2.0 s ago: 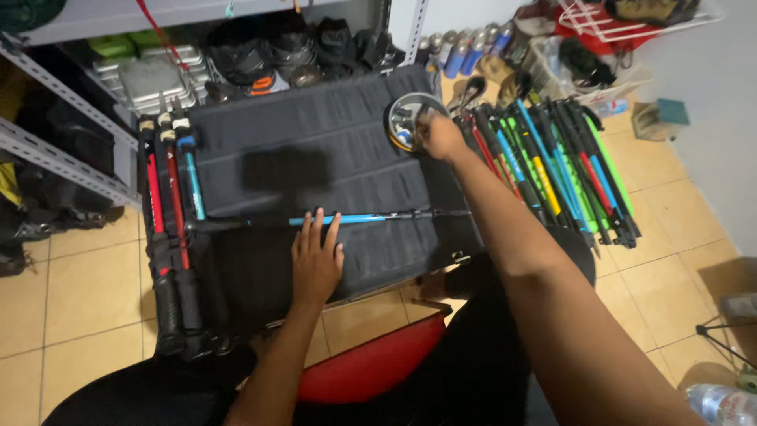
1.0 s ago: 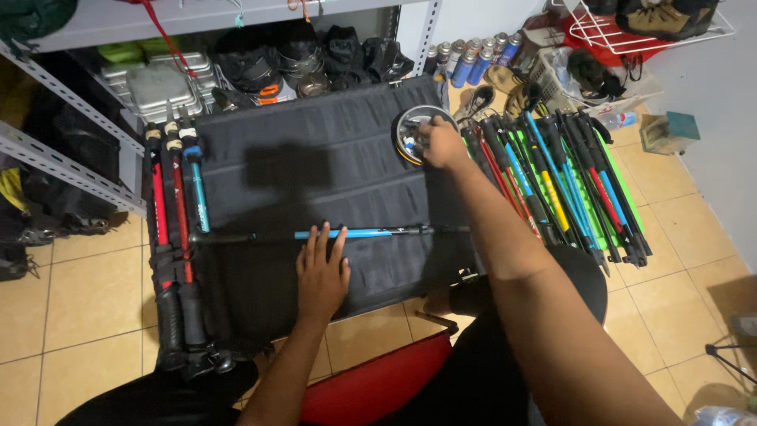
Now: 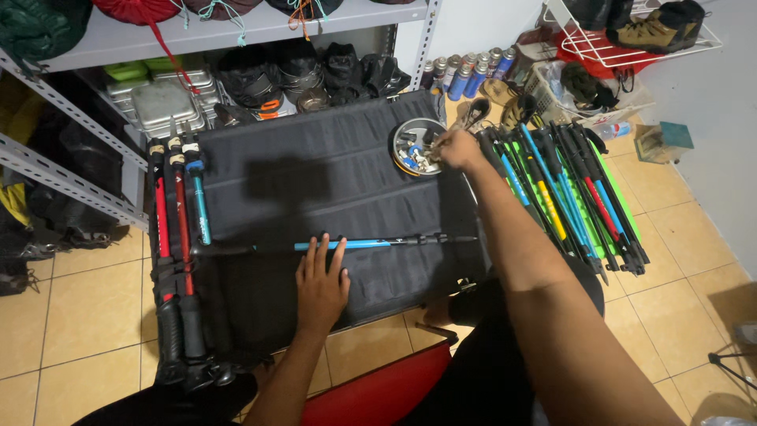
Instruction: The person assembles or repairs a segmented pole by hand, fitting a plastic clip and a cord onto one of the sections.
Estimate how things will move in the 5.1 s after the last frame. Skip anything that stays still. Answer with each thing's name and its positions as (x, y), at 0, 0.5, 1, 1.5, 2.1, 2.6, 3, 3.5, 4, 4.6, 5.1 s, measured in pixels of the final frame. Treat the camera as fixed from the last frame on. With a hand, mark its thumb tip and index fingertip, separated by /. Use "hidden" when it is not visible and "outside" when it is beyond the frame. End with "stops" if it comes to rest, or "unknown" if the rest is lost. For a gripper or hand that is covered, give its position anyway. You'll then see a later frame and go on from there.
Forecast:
blue trekking pole with black handle: (336, 245) (336, 245) (336, 245) (336, 245) (336, 245) (336, 245) (307, 248) (278, 275) (285, 274) (282, 275) (278, 278)
small white plastic clip: hidden hidden hidden hidden hidden (445, 206) (445, 213) (410, 227) (408, 233) (387, 226) (378, 237)
left hand: (344, 272)/(346, 240) (343, 274)/(345, 241) (343, 273)/(347, 241) (344, 273)/(346, 240) (343, 274)/(345, 241) (338, 264)/(342, 239) (314, 251)/(318, 251) (264, 284)/(275, 274) (295, 285)/(299, 267) (350, 280)/(354, 254) (349, 285)/(353, 256)
right hand: (440, 151)/(436, 139) (436, 154)/(436, 145) (438, 155)/(439, 159) (440, 158)/(440, 153) (438, 157)/(437, 145) (437, 215)/(445, 205) (435, 215)/(438, 210) (403, 233)/(404, 226) (403, 240)/(406, 234) (384, 236)/(388, 227) (378, 238)/(373, 231)

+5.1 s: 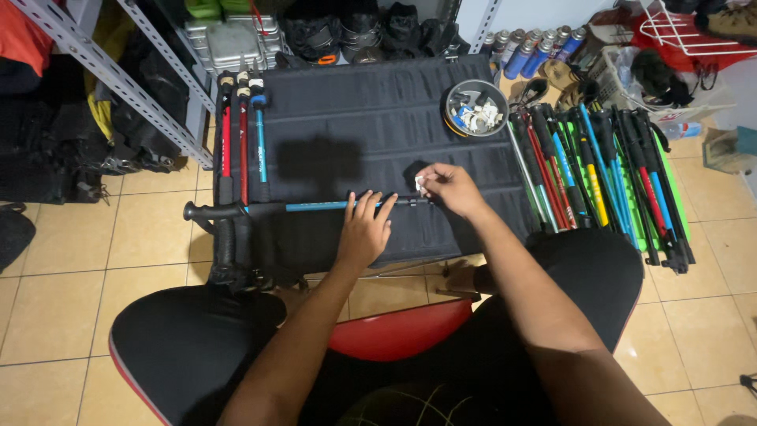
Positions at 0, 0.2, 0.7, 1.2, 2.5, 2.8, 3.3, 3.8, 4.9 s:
small white plastic clip: (421, 183) (415, 184) (416, 186) (414, 186) (414, 190) (412, 191) (412, 192) (413, 195) (415, 199)
left hand: (387, 222)/(395, 196) (387, 222)/(395, 196) (386, 222)/(394, 197) (386, 222)/(394, 197) (387, 223)/(394, 196) (387, 222)/(395, 197) (387, 223)/(395, 197) (389, 218)/(395, 195) (391, 208)/(411, 198)
right hand: (421, 184)/(416, 177) (418, 186)/(414, 177) (419, 187)/(415, 181) (418, 189)/(414, 181) (415, 191)/(417, 186) (412, 194)/(411, 184) (414, 196)/(414, 189) (415, 199)/(412, 193) (424, 189)/(424, 180)

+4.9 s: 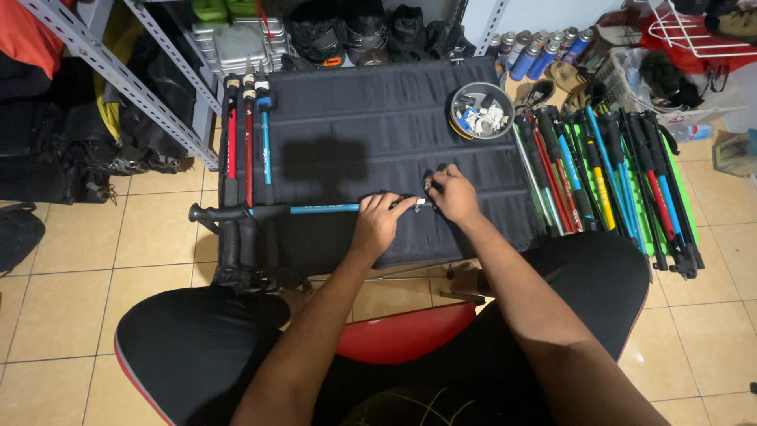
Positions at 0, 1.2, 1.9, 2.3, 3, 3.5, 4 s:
right hand: (429, 191)/(429, 183) (419, 214)/(421, 212) (416, 215)/(419, 210) (418, 214)/(418, 210) (412, 216)/(417, 215) (418, 208)/(425, 213) (416, 213)/(426, 213)

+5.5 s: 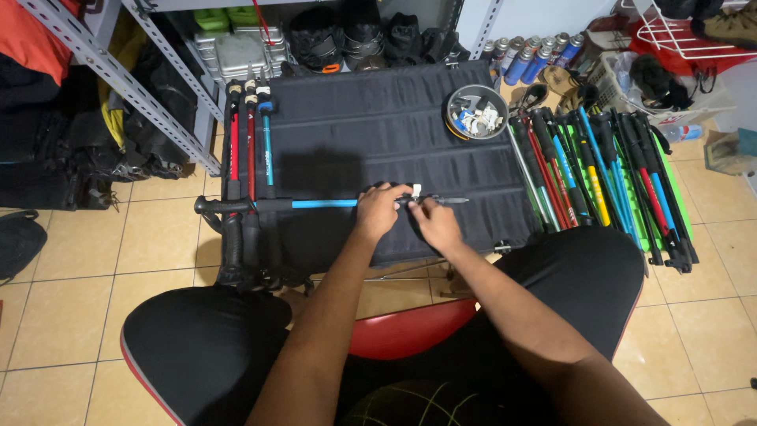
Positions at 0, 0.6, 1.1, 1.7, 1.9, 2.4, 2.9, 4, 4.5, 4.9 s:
right hand: (413, 206)/(419, 214) (415, 208)/(420, 213) (414, 210)/(412, 220) (423, 196)/(424, 202) (425, 196)/(427, 201) (418, 207)/(428, 202) stops

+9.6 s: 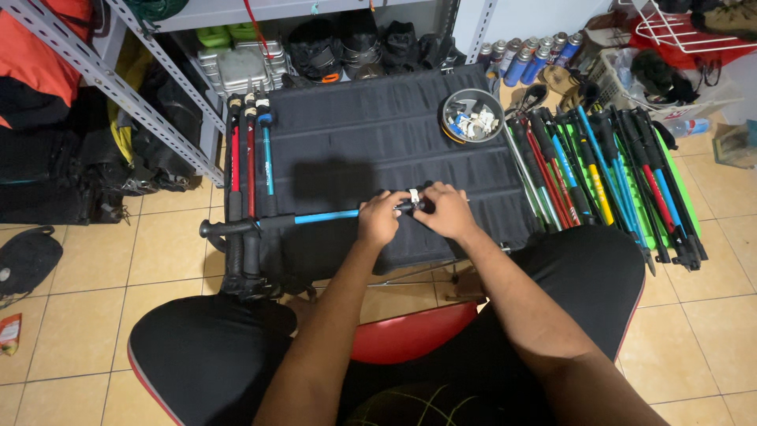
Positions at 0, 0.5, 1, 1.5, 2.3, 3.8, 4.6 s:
right hand: (414, 213)/(421, 201) (412, 211)/(424, 201) (413, 205)/(421, 206) (417, 198)/(410, 210) (414, 211)/(416, 188) (413, 208)/(421, 207) (419, 203)/(410, 206)

